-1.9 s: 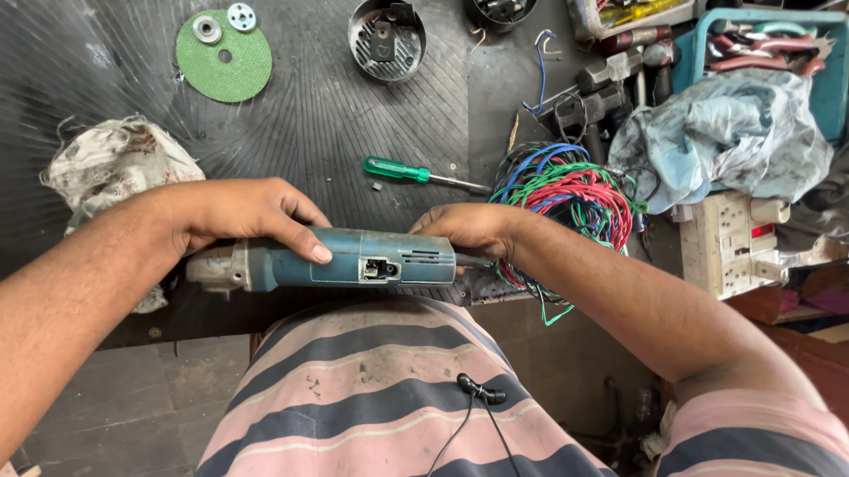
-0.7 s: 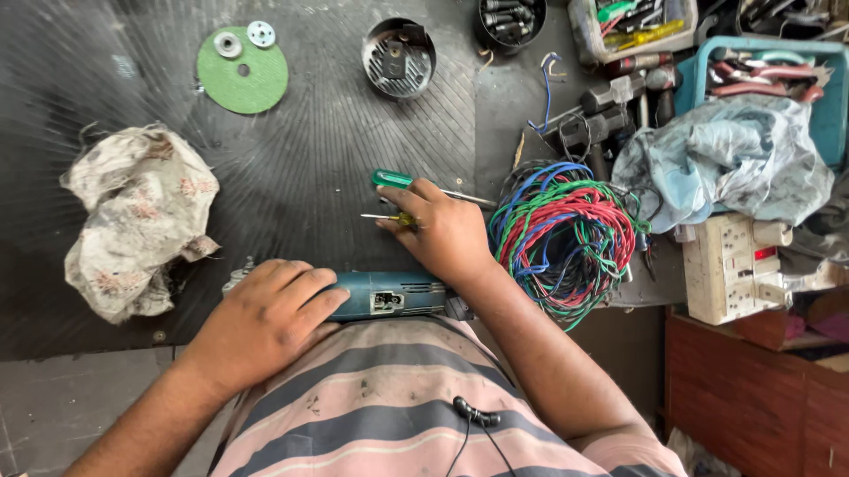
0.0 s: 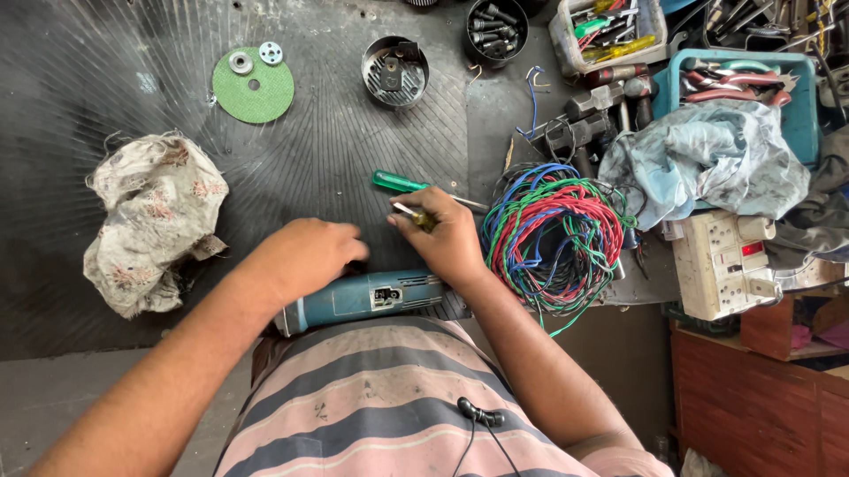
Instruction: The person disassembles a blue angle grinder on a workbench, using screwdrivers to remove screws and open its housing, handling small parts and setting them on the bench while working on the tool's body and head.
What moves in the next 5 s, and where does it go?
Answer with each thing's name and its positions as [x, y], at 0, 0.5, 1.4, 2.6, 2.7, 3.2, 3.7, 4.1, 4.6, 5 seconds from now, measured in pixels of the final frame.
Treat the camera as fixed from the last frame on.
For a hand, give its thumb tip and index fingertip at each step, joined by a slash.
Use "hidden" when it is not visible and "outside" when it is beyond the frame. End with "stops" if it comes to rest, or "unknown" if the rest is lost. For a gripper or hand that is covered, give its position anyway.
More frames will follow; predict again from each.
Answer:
blue angle grinder: [352, 299] [352, 299] [352, 299] [351, 236] stops
green-handled screwdriver: [414, 187] [414, 187] [414, 187] [395, 185] [399, 189] [326, 406] [357, 438] [289, 440] [269, 432] [278, 409]
small yellow screwdriver: [418, 217] [422, 239] [422, 237] [305, 201] [294, 197] stops
small dark carbon brush: [370, 245] [387, 219] hidden hidden hidden hidden hidden hidden hidden hidden
left hand: [345, 265]/[354, 262] [383, 219]/[385, 213] [412, 205]/[416, 181] [349, 187]/[369, 155] [350, 228]/[363, 188] [283, 399]/[299, 379] [143, 355]/[191, 344] [186, 403]/[225, 401] [249, 425]/[285, 412] [271, 393]/[303, 387]
right hand: [394, 222]/[398, 202] [391, 237]/[396, 205] [413, 261]/[415, 220] [397, 205]/[387, 157] [396, 199]/[390, 167] [311, 423]/[328, 392] [353, 436]/[361, 411] [299, 445]/[307, 419] [294, 433]/[297, 428] [288, 417]/[302, 405]

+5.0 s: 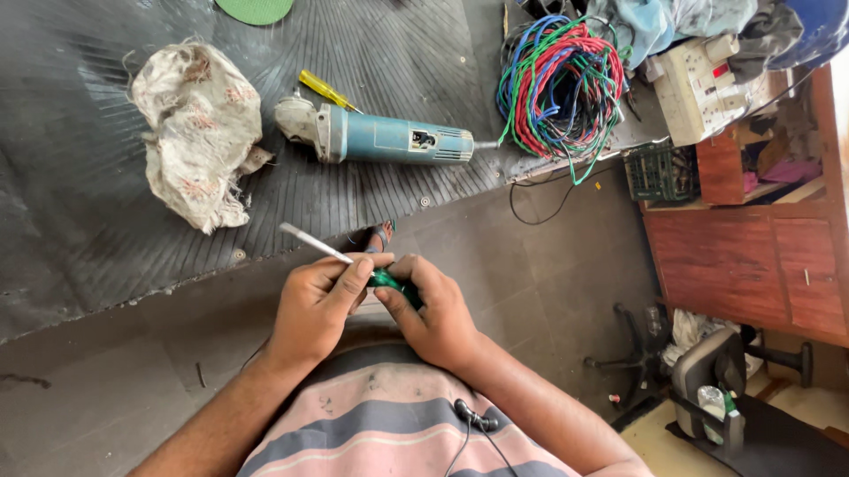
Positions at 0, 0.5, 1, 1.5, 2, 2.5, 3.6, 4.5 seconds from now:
blue angle grinder: [375, 138] [375, 138] [384, 118] [401, 157] stops
green-handled screwdriver: [377, 277] [272, 197] [141, 124] [247, 79] [325, 49] [327, 90] [364, 53] [393, 54]
dirty white rag: [199, 133] [199, 133] [154, 96] [166, 117] stops
left hand: [366, 264]/[387, 261] [287, 196]/[270, 168] [155, 115]/[153, 118] [254, 139]/[215, 104] [348, 119]/[334, 58] [348, 142]/[368, 97] [376, 74]/[379, 122] [404, 84]/[374, 62]
right hand: [383, 288]/[393, 275] [349, 204]/[359, 135] [389, 146]/[354, 93] [379, 207]/[363, 131] [345, 199]/[364, 127] [347, 195]/[366, 131] [356, 193]/[367, 139] [354, 173]/[362, 137]

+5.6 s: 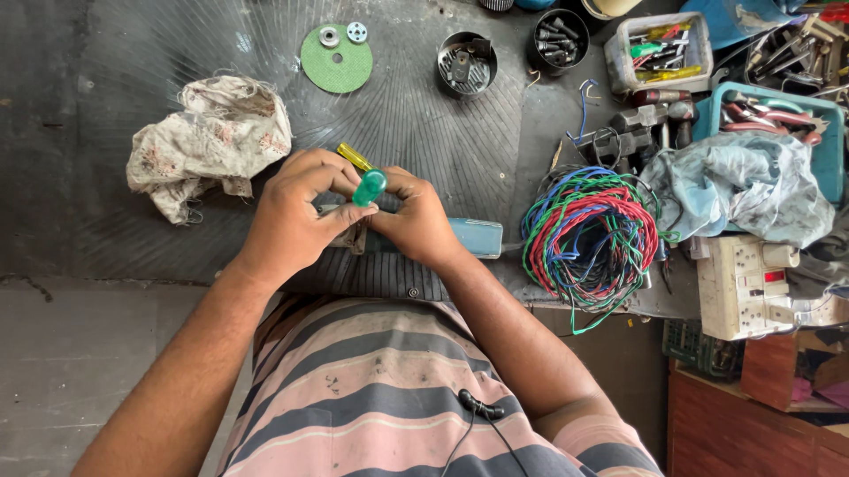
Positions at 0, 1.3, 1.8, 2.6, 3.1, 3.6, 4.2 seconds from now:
green-handled screwdriver: [367, 189] [352, 174] [336, 171] [231, 179] [243, 192] [308, 216] [328, 305]
left hand: [370, 211]/[354, 193] [353, 206]/[360, 185] [355, 201]/[357, 189] [287, 195]/[280, 191] [295, 200]/[281, 194] [306, 220]/[309, 190] [345, 222]/[357, 219]
right hand: [362, 215]/[360, 196] [355, 212]/[355, 194] [354, 220]/[353, 195] [405, 153]/[407, 145] [446, 108]/[447, 91] [333, 226]/[316, 175] [321, 258]/[317, 240]

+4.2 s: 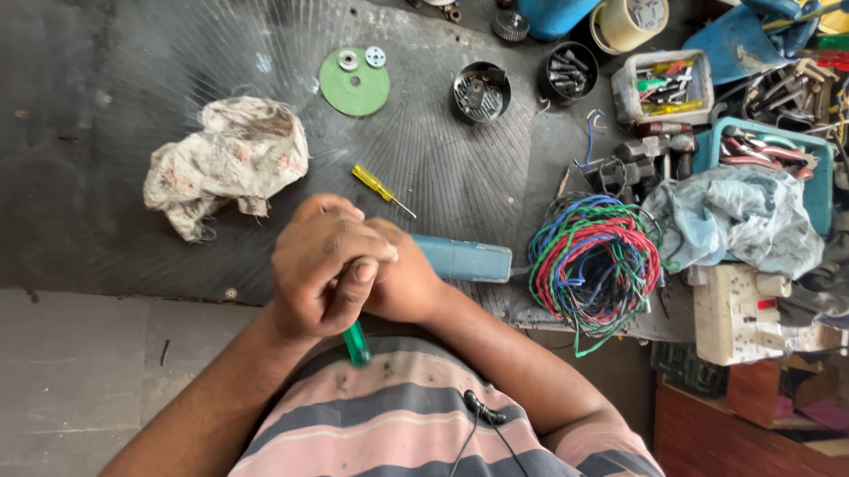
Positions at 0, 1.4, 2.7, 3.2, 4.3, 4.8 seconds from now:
green-handled screwdriver: [353, 338] [333, 256] [354, 262] [367, 293] [371, 294] [389, 302]
left hand: [373, 257]/[381, 251] [348, 276]/[334, 224] [359, 273]/[354, 247] [410, 296]/[395, 278] [396, 307]/[416, 233] [379, 292]/[384, 209]
right hand: [334, 280]/[331, 261] [363, 279]/[371, 212] [363, 279]/[367, 215] [376, 275]/[375, 228] [367, 314]/[358, 278] [406, 310]/[396, 300]

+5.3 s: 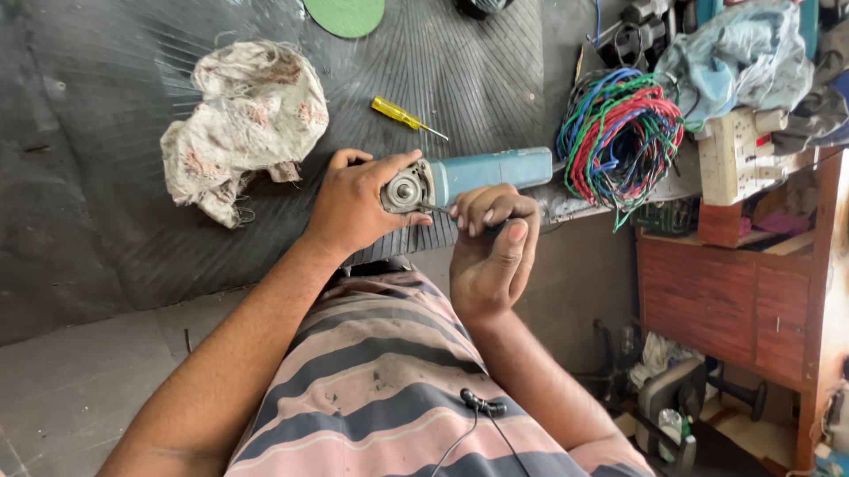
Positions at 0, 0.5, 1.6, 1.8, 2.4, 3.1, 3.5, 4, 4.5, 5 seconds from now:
green-handled screwdriver: [478, 220] [465, 212] [470, 219] [457, 208] [480, 228] [442, 198] [441, 202] [420, 185] [422, 187] [427, 206]
left hand: [438, 226]/[426, 142] [433, 225]/[426, 145] [431, 224]/[427, 144] [434, 223]/[427, 145] [421, 226]/[424, 220] [417, 210]/[425, 191] [424, 212]/[422, 192] [419, 206]/[407, 192] [418, 204]/[410, 191] [420, 208]/[400, 197]
right hand: [523, 220]/[493, 215] [481, 201]/[471, 227] [476, 222]/[471, 243] [494, 214]/[479, 231] [510, 193]/[464, 211] [454, 235]/[436, 195] [431, 230]/[418, 207] [428, 215]/[423, 206] [425, 212]/[417, 204] [423, 222]/[417, 204]

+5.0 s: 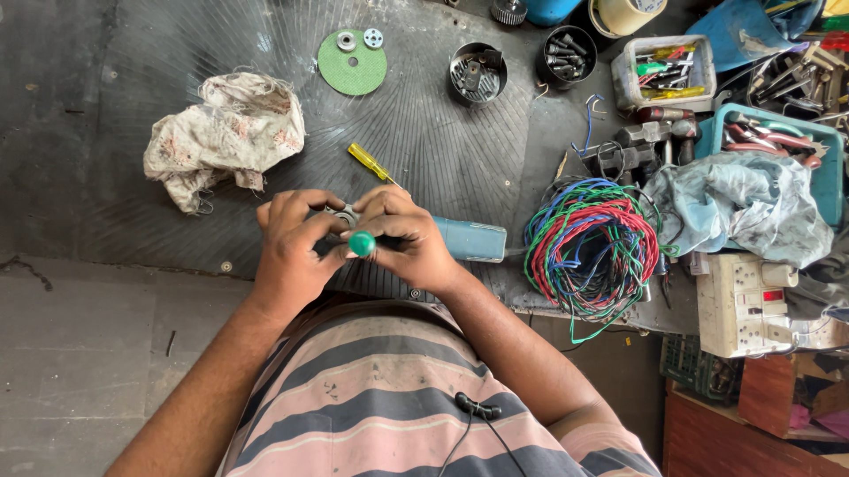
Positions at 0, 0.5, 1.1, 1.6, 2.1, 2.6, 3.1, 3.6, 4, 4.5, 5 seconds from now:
green-handled screwdriver: [361, 244] [364, 253] [484, 162] [454, 164] [349, 202] [274, 231] [290, 235] [301, 237] [309, 239] [317, 240] [317, 237]
left hand: [362, 249]/[343, 231] [352, 254]/[347, 233] [357, 255]/[358, 244] [484, 50]/[491, 51] [367, 221]/[367, 174] [289, 235]/[265, 211] [303, 242]/[292, 218] [300, 269]/[279, 256] [266, 262]/[273, 254] [276, 285]/[271, 283] [272, 273]/[268, 271]
right hand: [353, 257]/[350, 239] [356, 252]/[359, 245] [453, 187]/[449, 167] [443, 193]/[439, 179] [363, 223]/[367, 203] [353, 260]/[367, 192] [354, 260]/[368, 191] [354, 258]/[368, 192] [352, 269]/[368, 193] [354, 264]/[368, 198] [352, 267]/[364, 199]

